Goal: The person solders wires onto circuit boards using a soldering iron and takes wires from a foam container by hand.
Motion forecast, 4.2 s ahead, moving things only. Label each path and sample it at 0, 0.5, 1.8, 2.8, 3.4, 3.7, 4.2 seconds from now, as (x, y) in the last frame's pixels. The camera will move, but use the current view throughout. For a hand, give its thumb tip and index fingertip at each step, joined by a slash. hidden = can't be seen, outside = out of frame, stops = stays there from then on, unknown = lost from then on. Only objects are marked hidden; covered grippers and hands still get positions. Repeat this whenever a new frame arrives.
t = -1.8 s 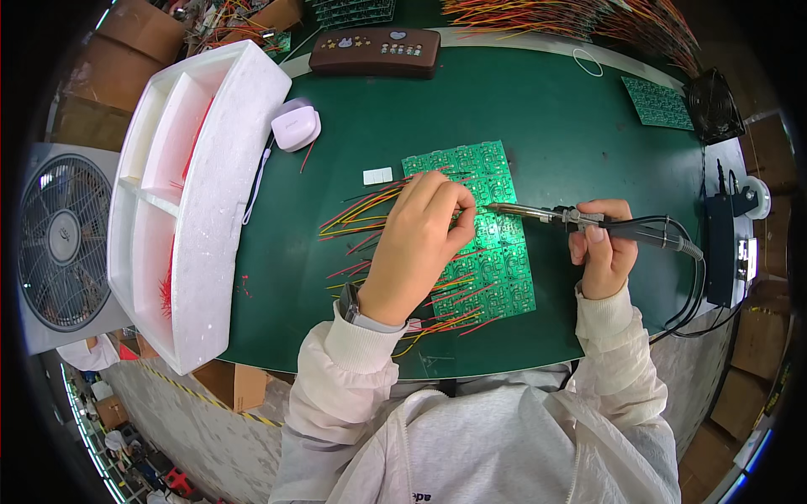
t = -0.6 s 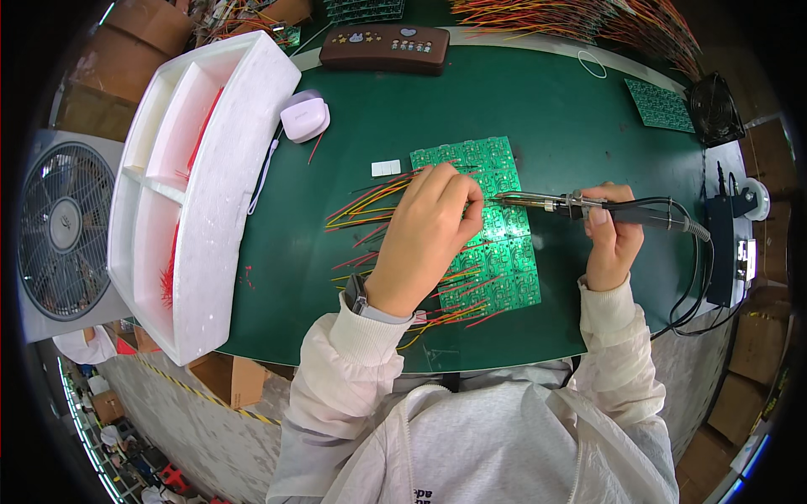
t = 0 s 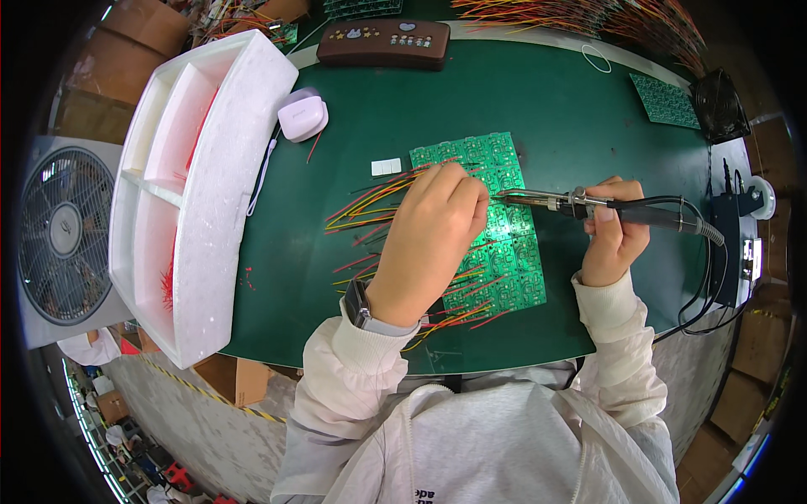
soldering iron: (603, 208) (603, 211) (604, 215) (614, 191) (619, 192) (628, 203) (627, 211)
right hand: (597, 200)/(593, 192) (598, 201)/(594, 195) (593, 210)/(593, 199) (626, 195)/(620, 177) (608, 200)/(622, 180) (630, 211)/(628, 196) (626, 217)/(629, 201)

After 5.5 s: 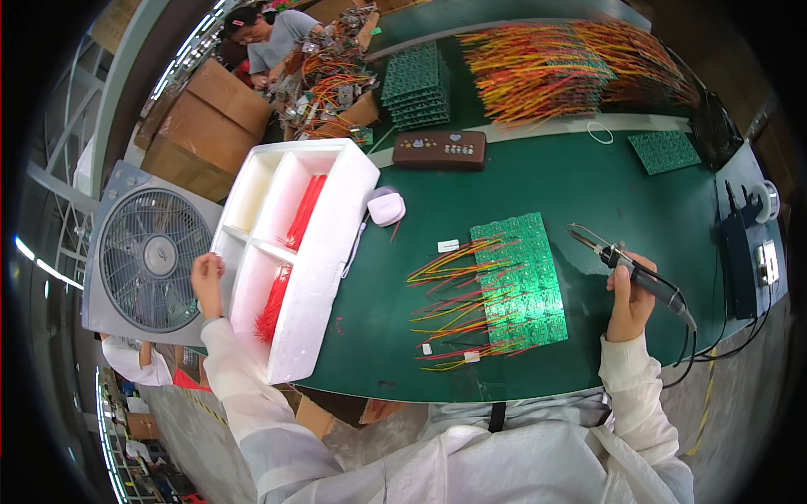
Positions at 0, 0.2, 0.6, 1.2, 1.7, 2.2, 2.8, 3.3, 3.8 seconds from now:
soldering iron: (622, 263) (621, 272) (613, 299) (607, 313) (606, 313) (606, 311) (605, 292) stops
thin black wire: (217, 261) (285, 280) (522, 280) (526, 289) stops
left hand: (214, 259)/(215, 257) (280, 284)/(280, 281) (517, 288)/(517, 283) (519, 296)/(520, 289) unknown
right hand: (619, 269)/(624, 254) (613, 281)/(624, 265) (601, 304)/(617, 287) (594, 319)/(612, 303) (589, 319)/(608, 301) (591, 317)/(608, 300) (593, 300)/(605, 281) stops

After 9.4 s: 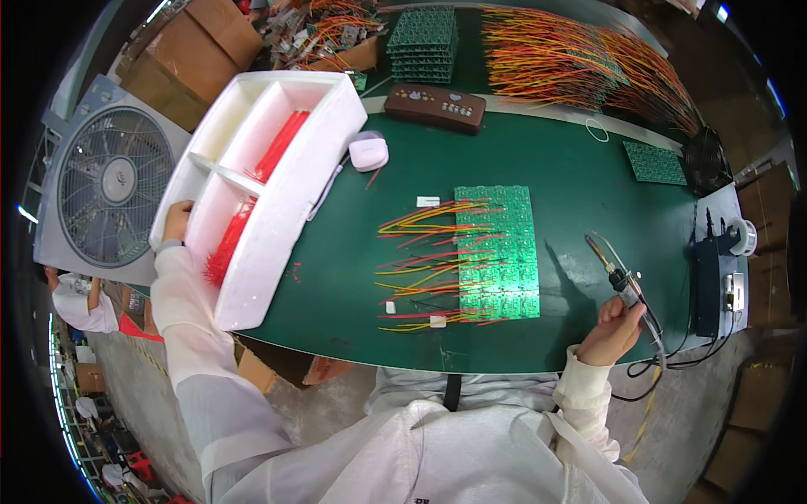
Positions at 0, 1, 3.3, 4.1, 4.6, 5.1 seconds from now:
soldering iron: (625, 286) (622, 292) (597, 301) stops
thin black wire: hidden (422, 268) (509, 286) stops
left hand: (198, 211)/(199, 207) (408, 278)/(409, 271) (495, 294)/(499, 288) stops
right hand: (640, 304)/(629, 281) (660, 310)/(629, 283) (639, 305)/(602, 292) (630, 303)/(604, 291) (631, 304)/(604, 295) (635, 297)/(604, 292)

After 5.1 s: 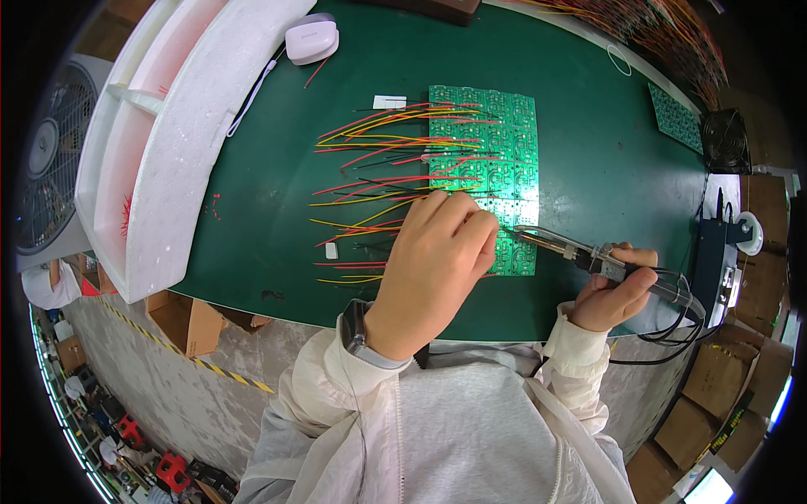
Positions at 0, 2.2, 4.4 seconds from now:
right hand: (659, 278)/(615, 255) (657, 276)/(614, 254) (614, 292)/(616, 264)

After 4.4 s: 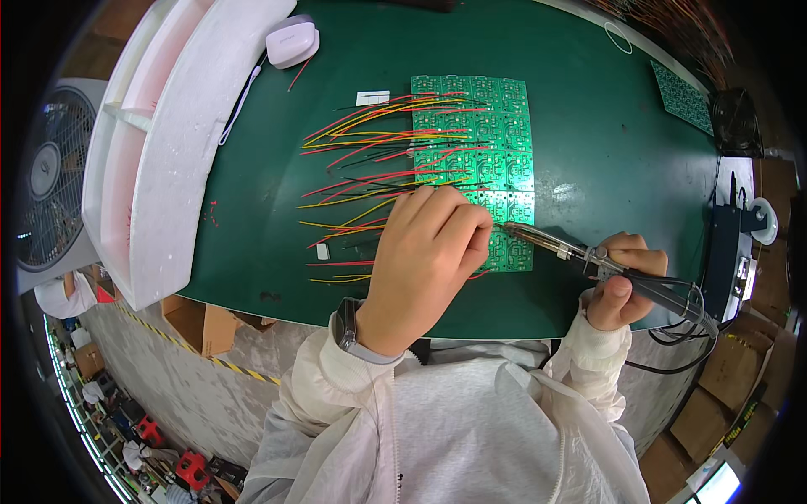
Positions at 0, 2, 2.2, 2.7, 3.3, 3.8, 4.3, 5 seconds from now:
soldering iron: (605, 265) (603, 256) (603, 255) (604, 255) (603, 257) (602, 256) (649, 227) (644, 226)
left hand: (467, 230)/(477, 226) (467, 226)/(477, 223) (467, 225)/(478, 221) (466, 225)/(478, 219) (466, 225)/(478, 220) (466, 227)/(478, 221) (466, 223)/(476, 219) (474, 235)/(477, 184)
right hand: (616, 285)/(621, 253) (617, 271)/(618, 247) (617, 270)/(619, 247) (614, 268)/(617, 246) (612, 268)/(614, 247) (604, 269)/(613, 246) (680, 262)/(664, 232) (642, 226)/(651, 218)

